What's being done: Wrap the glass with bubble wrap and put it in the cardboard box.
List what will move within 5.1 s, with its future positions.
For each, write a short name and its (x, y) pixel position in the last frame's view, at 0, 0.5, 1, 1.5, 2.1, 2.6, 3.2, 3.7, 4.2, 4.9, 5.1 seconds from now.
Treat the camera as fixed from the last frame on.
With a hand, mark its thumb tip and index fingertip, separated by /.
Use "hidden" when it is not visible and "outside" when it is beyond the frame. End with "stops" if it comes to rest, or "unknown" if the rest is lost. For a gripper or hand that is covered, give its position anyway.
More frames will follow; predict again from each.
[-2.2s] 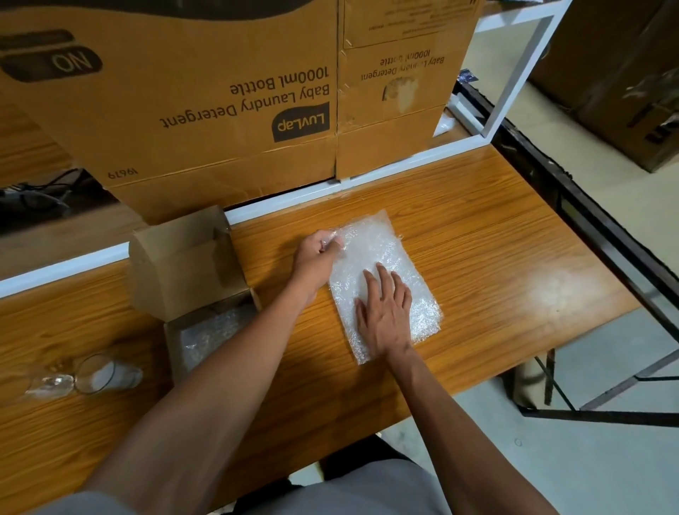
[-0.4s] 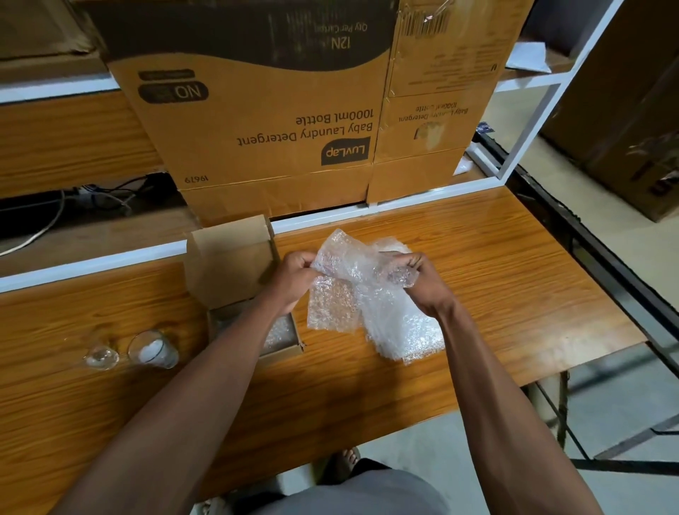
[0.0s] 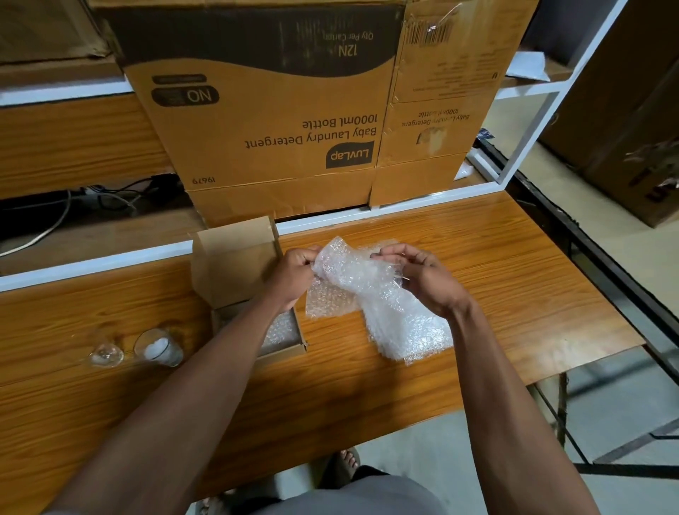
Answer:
bubble wrap sheet: (352, 276) (348, 282) (335, 298) (336, 279) (329, 278) (328, 289) (322, 275) (315, 281) (323, 280) (282, 300) (248, 310)
left hand: (327, 276)/(341, 269) (323, 270)/(338, 267) (308, 275)/(315, 281) (295, 257)/(308, 261) (305, 255)/(295, 242) (317, 260)/(312, 245) (311, 270)/(311, 262) (297, 272)/(301, 261) (304, 261)/(302, 242) (268, 294)/(265, 288) (227, 298)/(226, 299)
right hand: (398, 272)/(380, 261) (392, 235)/(360, 253) (351, 271)/(346, 279) (357, 256)/(359, 263) (366, 256)/(368, 253) (344, 283)/(341, 275) (343, 282)/(336, 279) (336, 284)/(347, 281) (348, 268)/(356, 248) (308, 287)/(311, 284) (274, 291)/(278, 295)

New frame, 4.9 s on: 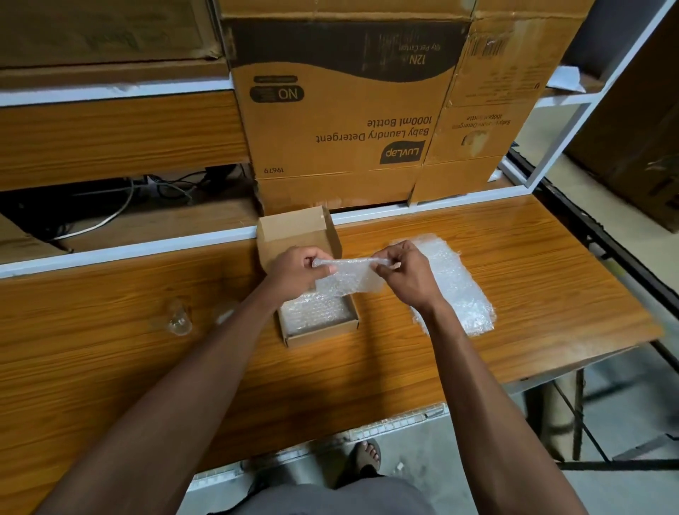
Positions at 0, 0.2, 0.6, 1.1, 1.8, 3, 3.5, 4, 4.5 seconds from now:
bubble wrap sheet: (350, 275) (325, 280) (274, 292) (257, 294) (260, 266) (225, 283) (222, 303) (234, 309) (235, 312)
left hand: (338, 268)/(334, 264) (307, 269)/(304, 270) (253, 287)/(258, 278) (233, 293)/(239, 280) (248, 261)/(246, 254) (213, 285)/(206, 279) (213, 302)/(204, 296) (224, 310)/(224, 302) (221, 318)/(226, 304)
right hand: (373, 264)/(376, 262) (347, 264)/(350, 269) (283, 267)/(289, 282) (242, 271)/(243, 267) (251, 253)/(258, 254) (232, 286)/(227, 277) (236, 310)/(226, 291) (229, 334)/(232, 299) (220, 337)/(228, 299)

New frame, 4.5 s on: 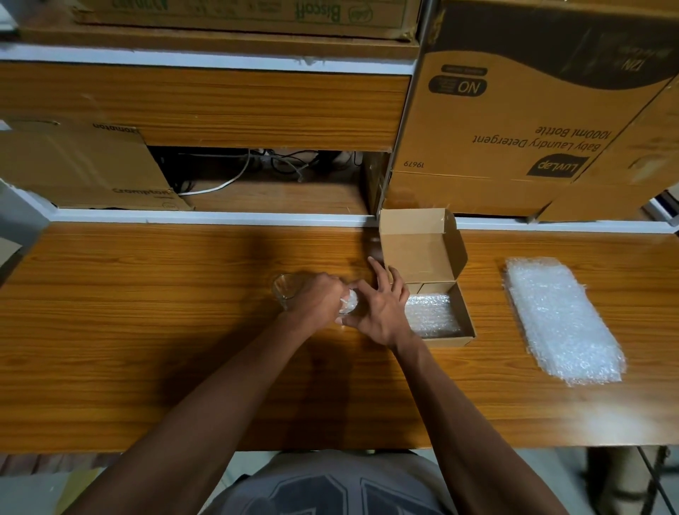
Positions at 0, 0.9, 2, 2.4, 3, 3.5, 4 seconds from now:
left hand: (339, 305)/(344, 292) (356, 327)/(359, 301) (347, 333)/(345, 313) (345, 334)/(340, 316) (352, 335)/(355, 308) (354, 330)/(355, 307) (486, 326)/(490, 313)
right hand: (337, 324)/(348, 288) (350, 325)/(351, 288) (349, 326)/(352, 290) (348, 325)/(353, 292) (348, 325)/(353, 292) (357, 331)/(361, 295) (526, 324)/(522, 310)

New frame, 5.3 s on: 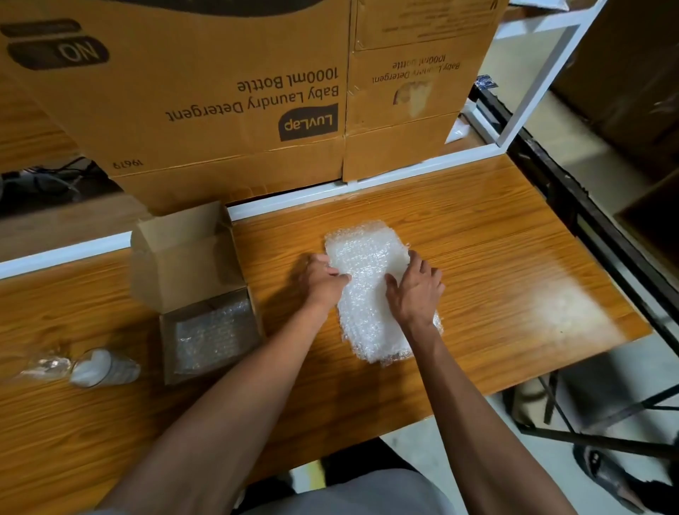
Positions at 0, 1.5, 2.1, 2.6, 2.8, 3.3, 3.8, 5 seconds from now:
bubble wrap sheet: (373, 287) (259, 298) (148, 325) (97, 361) (86, 342) (98, 366) (91, 363) (49, 368)
left hand: (350, 277)/(330, 262) (229, 282)/(240, 276) (113, 305)/(136, 302) (123, 322)/(125, 313) (104, 314)/(109, 306) (106, 335)/(107, 328) (92, 335)/(106, 337) (69, 346)/(81, 338)
right hand: (388, 278)/(412, 258) (315, 264)/(285, 275) (198, 281)/(192, 276) (128, 312)/(139, 276) (122, 333)/(157, 301) (159, 328)/(139, 328) (145, 317)/(136, 325) (124, 339)/(84, 342)

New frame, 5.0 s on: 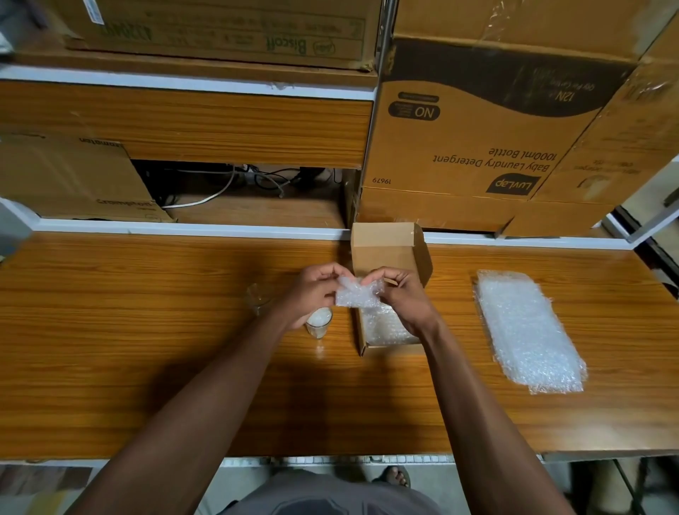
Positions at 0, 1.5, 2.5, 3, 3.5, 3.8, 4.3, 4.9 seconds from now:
bubble wrap sheet: (359, 292) (250, 280) (275, 295) stops
left hand: (343, 286)/(351, 283) (248, 284)/(248, 266) (269, 296)/(276, 286) (269, 292)/(278, 284) (270, 301)/(268, 297) (273, 307)/(267, 297) (273, 318)/(279, 292) (271, 315)/(276, 303)
right hand: (373, 294)/(360, 286) (270, 287)/(266, 272) (263, 310)/(281, 288) (264, 310)/(279, 284) (267, 306)/(279, 283) (268, 309)/(279, 284) stops

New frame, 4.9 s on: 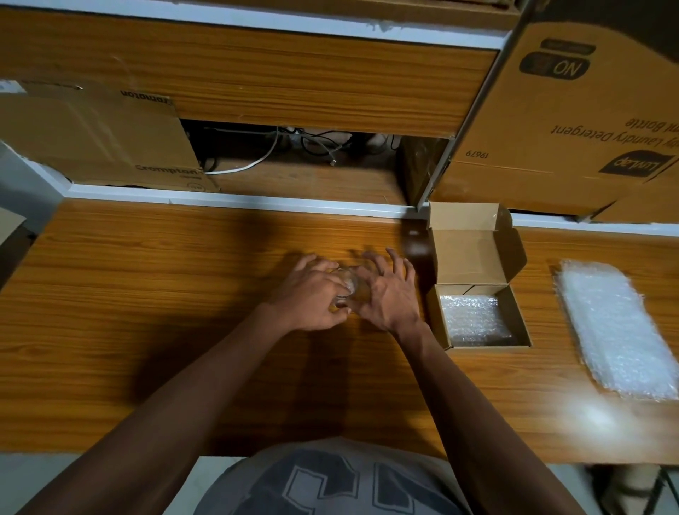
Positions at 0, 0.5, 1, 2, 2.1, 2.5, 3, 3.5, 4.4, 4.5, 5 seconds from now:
bubble wrap sheet: hidden hidden (619, 324) (619, 324) (619, 324) (619, 323) (615, 319) (632, 321) (594, 305) (585, 299) (545, 281)
left hand: (350, 311)/(349, 294) (348, 318)/(349, 283) (376, 282)/(379, 263) (591, 316)/(582, 308) (601, 311)/(585, 305) (591, 298)/(594, 299) (597, 282)/(596, 285) (601, 276)/(603, 275) (583, 270)/(581, 259) (571, 261)/(571, 256) (530, 251)/(509, 232)
right hand: (344, 304)/(350, 270) (339, 304)/(349, 270) (392, 287)/(397, 259) (612, 336)/(616, 337) (620, 334)/(622, 334) (632, 329)/(636, 321) (641, 328)/(648, 323) outside/(657, 298) (639, 278)/(654, 256) (612, 286)/(620, 266) (595, 250)/(603, 265)

